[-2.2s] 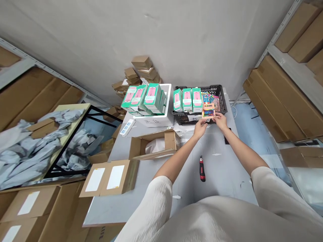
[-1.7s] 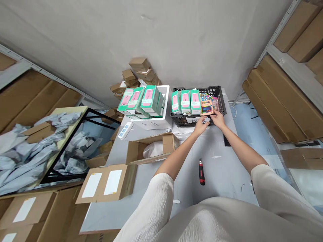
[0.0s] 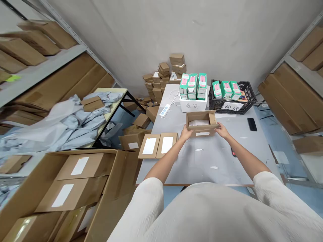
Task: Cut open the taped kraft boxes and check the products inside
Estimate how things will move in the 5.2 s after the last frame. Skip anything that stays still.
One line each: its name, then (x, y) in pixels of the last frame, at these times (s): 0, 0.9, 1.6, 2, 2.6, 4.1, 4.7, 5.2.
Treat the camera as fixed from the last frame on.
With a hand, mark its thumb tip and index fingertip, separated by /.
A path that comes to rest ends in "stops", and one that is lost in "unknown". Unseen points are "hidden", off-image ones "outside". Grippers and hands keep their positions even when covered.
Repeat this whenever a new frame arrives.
open kraft box with flaps: (201, 124) (192, 122) (141, 116) (131, 128) (138, 133) hidden hidden hidden
taped kraft box with white label: (167, 145) (167, 145) (167, 145) (167, 145) (169, 148) (201, 145) stops
left hand: (194, 130)/(188, 121) (180, 130)/(180, 121) (127, 131)/(127, 122) (124, 138)/(120, 128) (161, 145)/(163, 137) (195, 158)/(200, 147) (195, 156)/(195, 146) (190, 145)/(187, 137)
right hand: (213, 129)/(214, 123) (206, 123)/(206, 120) (158, 117)/(158, 114) unknown

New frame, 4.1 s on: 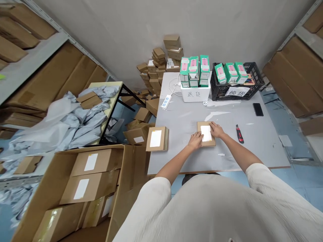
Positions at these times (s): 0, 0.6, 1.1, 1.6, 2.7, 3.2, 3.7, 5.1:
taped kraft box with white label: (206, 134) (209, 134) (207, 134) (206, 132) (206, 126) (206, 130) (206, 131) (202, 129)
left hand: (201, 147)/(205, 136) (201, 145)/(200, 135) (195, 135)/(191, 127) (197, 130)/(191, 122) (196, 126)/(191, 120) (197, 132)/(193, 128) (198, 128)/(193, 122) (208, 130)/(200, 127)
right hand: (211, 132)/(208, 124) (212, 129)/(209, 124) (216, 133)/(215, 130) (213, 125)/(215, 119) (215, 123)/(217, 119) (217, 129)/(216, 131) (215, 126)/(216, 122) (214, 126)/(212, 127)

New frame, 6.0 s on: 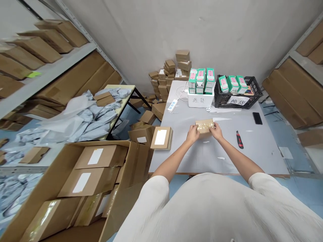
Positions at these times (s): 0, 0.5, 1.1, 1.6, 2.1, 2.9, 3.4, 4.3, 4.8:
taped kraft box with white label: (204, 128) (209, 127) (203, 129) (205, 131) (210, 134) (205, 130) (200, 129) (205, 127) (206, 132)
left hand: (198, 132)/(199, 125) (207, 132)/(209, 127) (195, 130)/(194, 124) (196, 135)/(195, 128) (200, 137)/(200, 131) (210, 132)/(204, 131) (194, 128)/(192, 124) (205, 129)/(199, 126) (198, 135)/(197, 131)
right hand: (210, 127)/(213, 122) (218, 126)/(216, 124) (212, 132)/(213, 132) (216, 133)/(217, 133) (222, 135)/(223, 133) (219, 132)/(218, 128) (206, 133)/(208, 126) (209, 133)/(208, 125) (223, 138)/(220, 136)

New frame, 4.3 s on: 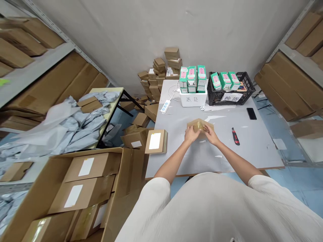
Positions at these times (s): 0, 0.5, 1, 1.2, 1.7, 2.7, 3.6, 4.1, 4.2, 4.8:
red and black utility knife: (235, 136) (235, 136) (234, 135) (233, 134) (231, 130) (203, 130) (202, 129) (200, 129) (200, 129) (205, 129)
left hand: (200, 129)/(194, 126) (193, 135)/(193, 131) (191, 135)/(190, 130) (191, 136)/(190, 131) (192, 135)/(191, 131) (195, 135)/(194, 127) stops
right hand: (204, 133)/(203, 124) (219, 136)/(216, 134) (232, 139)/(235, 136) (232, 140)/(235, 137) (231, 134)/(231, 132) (204, 131)/(203, 131) (203, 129)/(203, 130) (203, 129)/(203, 130) (203, 129)/(204, 130) (208, 129)/(208, 130)

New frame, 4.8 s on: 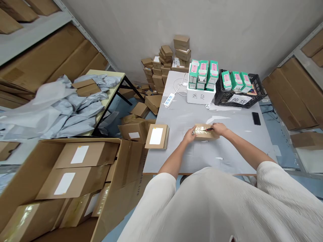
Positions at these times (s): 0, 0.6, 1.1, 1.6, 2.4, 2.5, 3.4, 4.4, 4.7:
red and black utility knife: (209, 129) (221, 129) (227, 129) (226, 130) (222, 129) (221, 130) (221, 135) (225, 134) (224, 134)
left hand: (196, 134)/(196, 126) (196, 134)/(194, 126) (195, 133)/(193, 126) (207, 138)/(209, 133) (206, 137)/(208, 133) (206, 137)/(208, 133) (205, 138)/(208, 133) (208, 130)/(209, 126) (208, 130)/(210, 125)
right hand: (212, 129)/(211, 130) (224, 130)/(223, 131) (230, 130)/(229, 131) (228, 131)/(226, 131) (225, 130)/(223, 131) (225, 131)/(222, 131) (221, 137)/(221, 137) (226, 137)/(223, 135) (225, 137)/(223, 134)

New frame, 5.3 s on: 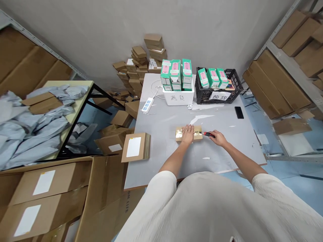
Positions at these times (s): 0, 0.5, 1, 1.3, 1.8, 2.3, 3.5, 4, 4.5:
red and black utility knife: (209, 134) (209, 134) (208, 134) (208, 133) (212, 126) (196, 125) (203, 132) (204, 132) (206, 133)
left hand: (193, 133)/(195, 125) (192, 133)/(193, 126) (192, 133)/(193, 126) (192, 133)/(193, 126) (193, 134)/(193, 126) (188, 140)/(188, 133) (193, 146)/(191, 131) (189, 142)/(190, 134) (187, 144)/(191, 136)
right hand: (210, 137)/(207, 133) (210, 136)/(207, 132) (209, 136)/(206, 132) (210, 135)/(207, 131) (214, 129)/(212, 125) (197, 128)/(196, 126) (202, 134)/(202, 133) (205, 133)/(203, 132) (207, 135)/(207, 136)

